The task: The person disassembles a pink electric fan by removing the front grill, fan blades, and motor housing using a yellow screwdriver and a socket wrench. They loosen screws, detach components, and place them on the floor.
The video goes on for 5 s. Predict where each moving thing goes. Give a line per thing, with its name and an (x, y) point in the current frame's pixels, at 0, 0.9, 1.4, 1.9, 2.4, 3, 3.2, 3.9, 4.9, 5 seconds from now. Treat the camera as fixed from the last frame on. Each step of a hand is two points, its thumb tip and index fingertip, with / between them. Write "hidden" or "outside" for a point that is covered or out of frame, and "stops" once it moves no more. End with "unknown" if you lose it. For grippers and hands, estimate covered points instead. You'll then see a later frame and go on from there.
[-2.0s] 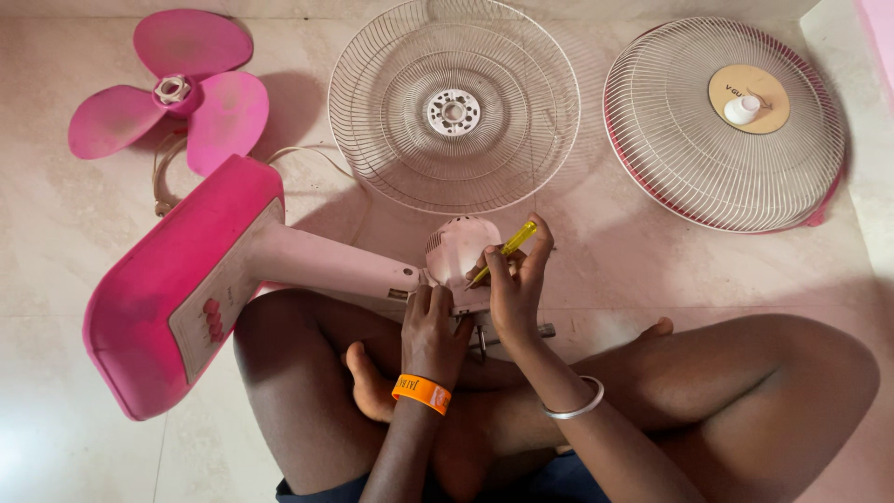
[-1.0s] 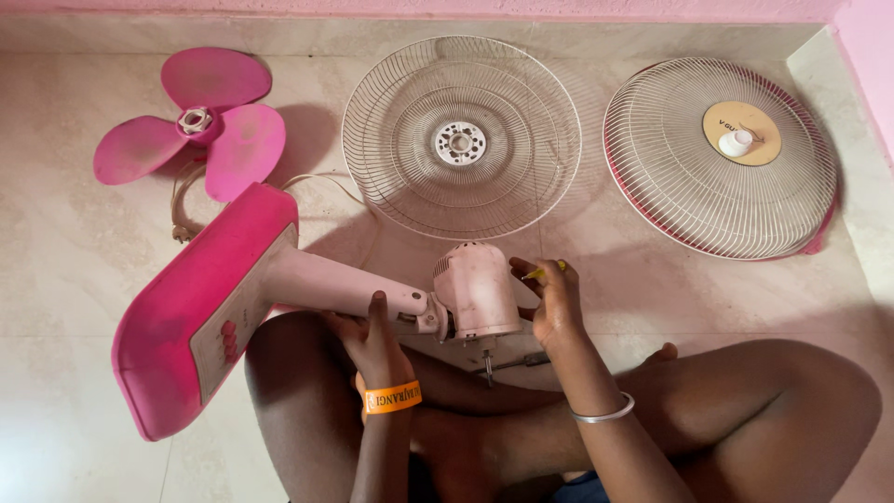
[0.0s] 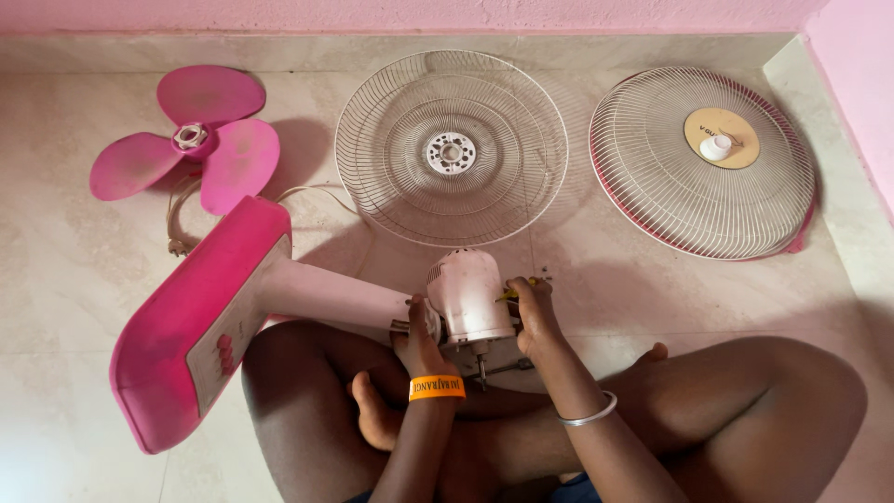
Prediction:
pink and white fan body: (307, 292) (309, 271) (308, 264) (316, 260) (316, 261) (317, 258) (316, 261) (314, 261) (315, 255) (314, 254)
yellow screwdriver: (517, 291) (519, 287) hidden hidden hidden (542, 306) (541, 319) (529, 341) (515, 326) (515, 320)
left hand: (417, 301)/(407, 301) (412, 300)/(412, 315) (414, 301)/(412, 302) (419, 303)/(423, 305) (398, 284)/(400, 283) (397, 279)/(403, 289) (397, 281)/(403, 289) (396, 283)/(405, 292) (400, 281)/(405, 283) (402, 284)/(403, 283)
right hand: (509, 280)/(528, 282) (519, 287)/(513, 283) (507, 297)/(488, 284) (514, 297)/(494, 299) (510, 304)/(490, 304) (525, 326)/(509, 304) (526, 351)/(505, 308) (471, 398)/(508, 314) (470, 390)/(496, 298) (473, 390)/(495, 294)

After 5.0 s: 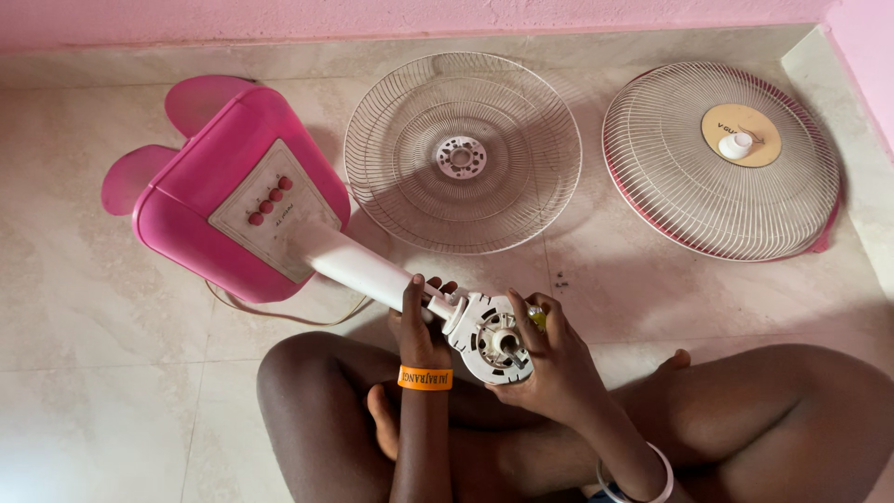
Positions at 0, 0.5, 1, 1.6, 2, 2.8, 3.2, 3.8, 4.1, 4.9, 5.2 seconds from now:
pink and white fan body: (330, 251) (335, 252) (326, 259) (333, 273) (335, 281) (344, 276) (349, 271) (356, 266) (356, 266) (361, 272) (359, 276)
yellow screwdriver: (535, 316) (544, 305) (558, 283) (570, 287) (563, 292) (564, 306) (566, 307) (565, 288) (561, 273) hidden hidden
left hand: (418, 281)/(418, 282) (417, 276)/(421, 277) (411, 283)/(420, 268) (417, 283)/(426, 272) (415, 287)/(424, 283) (419, 276)/(429, 276) (429, 270)/(422, 272) (436, 266)/(430, 269) (436, 267)/(432, 271) (436, 274)/(433, 278) (437, 277)/(439, 282)
right hand: (493, 389)/(515, 289) (499, 390)/(515, 274) (521, 374)/(526, 270) (537, 338)/(535, 279) (527, 338)/(529, 286) (538, 300)/(537, 282) (541, 292)/(535, 293) (548, 299)/(545, 305) (564, 299)/(556, 290) (567, 302)/(558, 283) (565, 316)/(564, 277)

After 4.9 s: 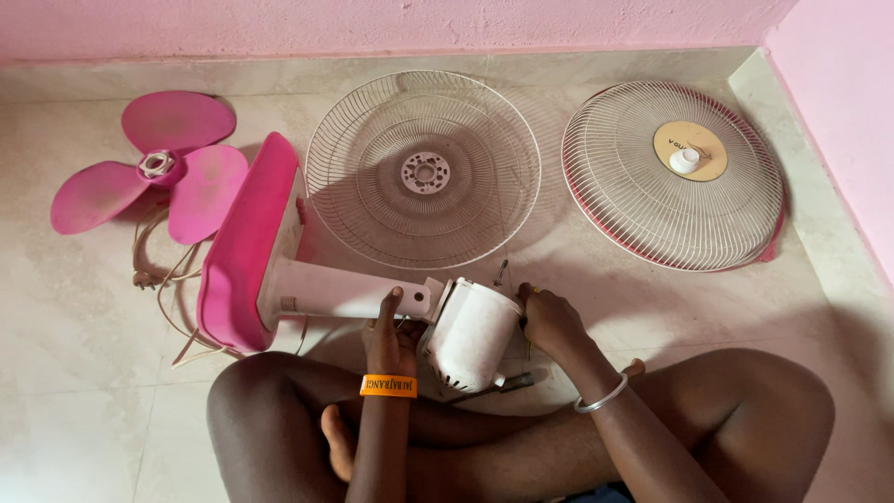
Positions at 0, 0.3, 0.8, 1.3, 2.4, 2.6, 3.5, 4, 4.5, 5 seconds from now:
grey socket-handled screwdriver: (506, 384) (506, 384) (507, 399) (519, 415) (470, 272) (442, 261) (419, 253) (417, 255) (410, 252) (387, 250)
right hand: (533, 315)/(525, 296) (530, 331)/(529, 290) (526, 389)/(523, 374) (532, 411)/(533, 388) (485, 260)/(494, 234) (453, 255)/(470, 214) (439, 273)/(449, 233) (435, 275)/(442, 237) (433, 272)/(438, 233) (416, 274)/(412, 240)

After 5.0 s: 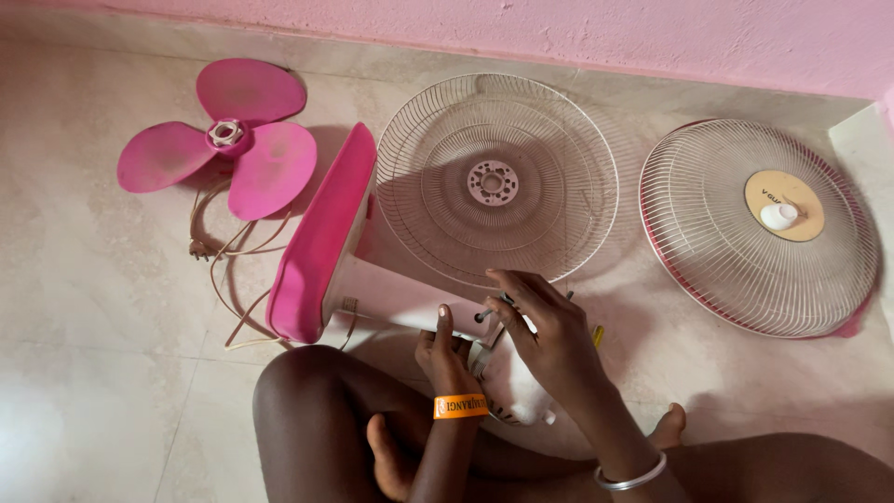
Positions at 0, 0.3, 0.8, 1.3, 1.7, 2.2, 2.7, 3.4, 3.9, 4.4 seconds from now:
grey socket-handled screwdriver: (504, 302) (499, 298) (487, 310) (489, 314) (493, 309) (498, 302) (497, 306) (493, 308) (489, 310) hidden
right hand: (492, 307)/(494, 271) (493, 286)/(490, 296) (510, 307)/(511, 317) (513, 308)/(520, 313) (501, 321)/(504, 326) (499, 308)/(491, 296) (487, 310)/(494, 308) (517, 290)/(528, 328) (488, 280)/(481, 268) (489, 308)/(480, 280)

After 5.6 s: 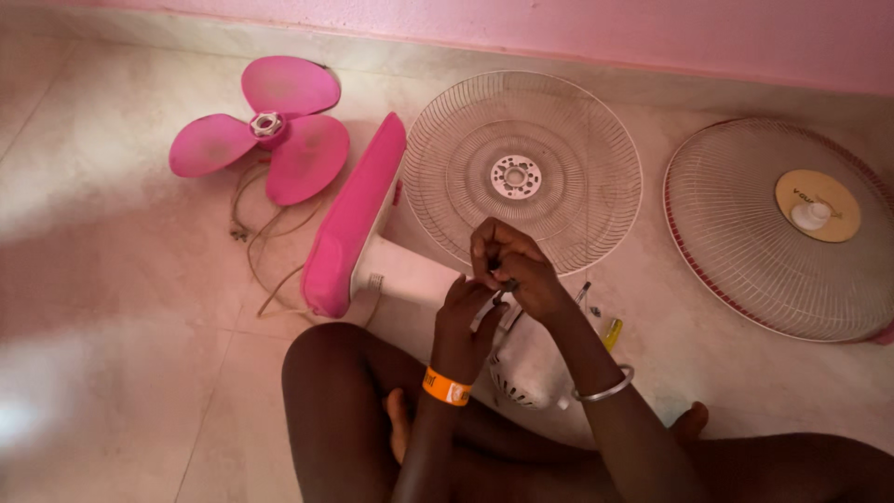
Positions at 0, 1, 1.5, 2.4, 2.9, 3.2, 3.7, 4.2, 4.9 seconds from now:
left hand: (502, 306)/(502, 285) (497, 298)/(499, 283) (490, 299)/(496, 279) (495, 293)/(495, 283) (502, 294)/(492, 283) (500, 297)/(490, 287) (489, 303)/(489, 282) (432, 279)/(431, 259) (474, 313)/(473, 312)
right hand: (504, 275)/(482, 255) (499, 284)/(513, 265) (510, 276)/(513, 256) (494, 276)/(512, 249) (506, 286)/(493, 258) (503, 286)/(489, 259) (493, 293)/(494, 255) (510, 293)/(482, 272) (504, 296)/(514, 289)

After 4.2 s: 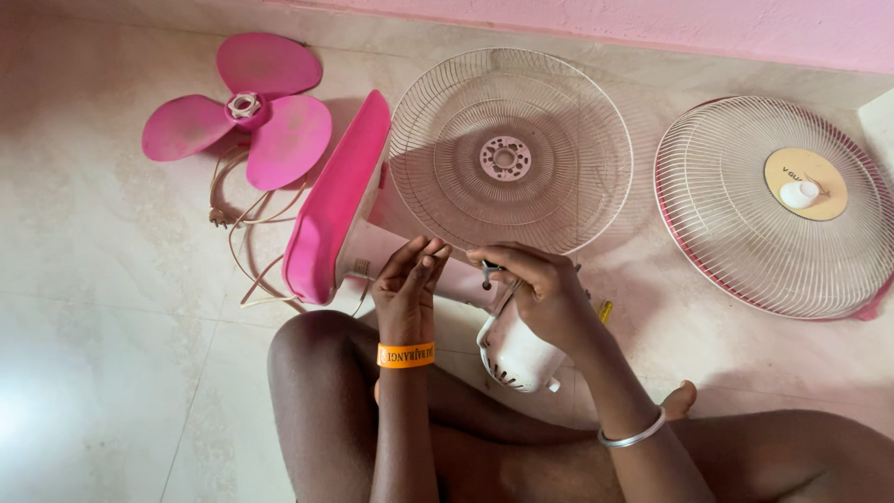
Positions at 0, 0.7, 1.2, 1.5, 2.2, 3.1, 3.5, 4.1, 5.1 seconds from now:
grey socket-handled screwdriver: (490, 268) (508, 274) (506, 273) (506, 276) (500, 266) (503, 262) (501, 255) (495, 268) (501, 263)
left hand: (424, 261)/(422, 241) (467, 295)/(466, 295) (469, 294)/(467, 291) (468, 293)/(466, 287) (471, 293)/(470, 290) (472, 290)/(470, 288) (494, 288)/(484, 274) (488, 277)/(488, 270) (493, 274)/(489, 271)
right hand: (503, 273)/(474, 252) (498, 276)/(508, 269) (491, 282)/(499, 282) (498, 291)/(505, 284) (502, 280)/(499, 261) (494, 267)/(506, 250) (493, 259)/(504, 238) (484, 244)/(470, 236) (513, 254)/(491, 245)

